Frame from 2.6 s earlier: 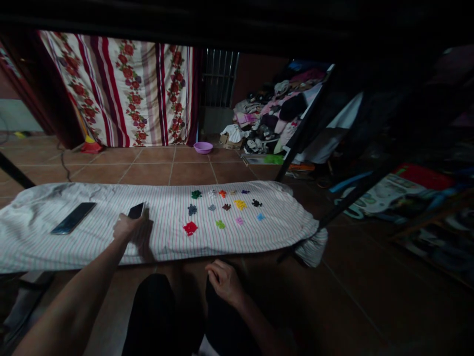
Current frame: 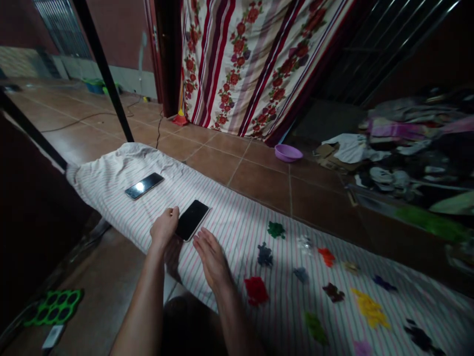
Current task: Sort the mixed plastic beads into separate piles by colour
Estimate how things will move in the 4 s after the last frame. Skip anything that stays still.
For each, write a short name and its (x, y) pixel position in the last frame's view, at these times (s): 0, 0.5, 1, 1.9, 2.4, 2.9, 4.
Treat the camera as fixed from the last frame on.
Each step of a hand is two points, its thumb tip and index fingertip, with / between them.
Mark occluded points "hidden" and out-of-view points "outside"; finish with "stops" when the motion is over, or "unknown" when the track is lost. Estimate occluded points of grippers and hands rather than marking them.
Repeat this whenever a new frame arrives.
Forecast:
black smartphone in white case: (193, 220) (193, 219) (197, 218) (198, 210) (171, 199) (99, 197) (112, 195)
dark blue smartphone: (144, 186) (144, 186) (144, 186) (144, 186) (144, 186) (144, 186) (167, 191)
left hand: (177, 208)/(176, 216) (180, 206)/(183, 213) (191, 211)/(197, 213) (189, 210)/(195, 208) (163, 198)/(172, 193) (90, 206)/(98, 191) (97, 202)/(110, 185)
right hand: (200, 236)/(201, 229) (204, 234)/(204, 226) (214, 231)/(211, 225) (215, 231)/(212, 223) (191, 228)/(192, 224) unknown

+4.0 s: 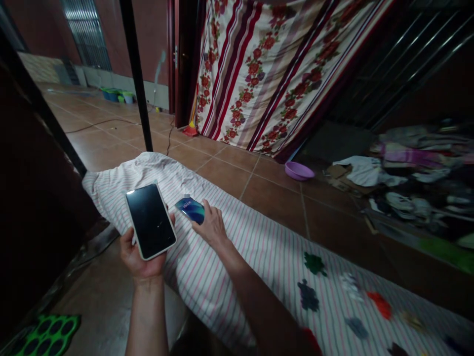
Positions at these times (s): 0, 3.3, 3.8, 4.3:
dark blue smartphone: (191, 210) (194, 226) stops

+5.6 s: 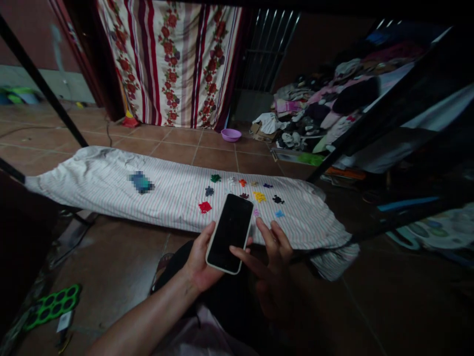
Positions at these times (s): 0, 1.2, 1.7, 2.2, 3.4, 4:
black smartphone in white case: (230, 232) (211, 244) (211, 245) (207, 243) (209, 240) (193, 232)
left hand: (215, 222)/(240, 225) (193, 231)/(226, 236) (197, 235)/(221, 237) (196, 238)/(210, 236) (195, 232)/(214, 231) (183, 227)/(200, 226)
right hand: (243, 279)/(232, 248) (211, 294)/(208, 259) (215, 307)/(210, 266) (212, 304)/(201, 262) (248, 272)/(230, 241) (228, 212)/(228, 209)

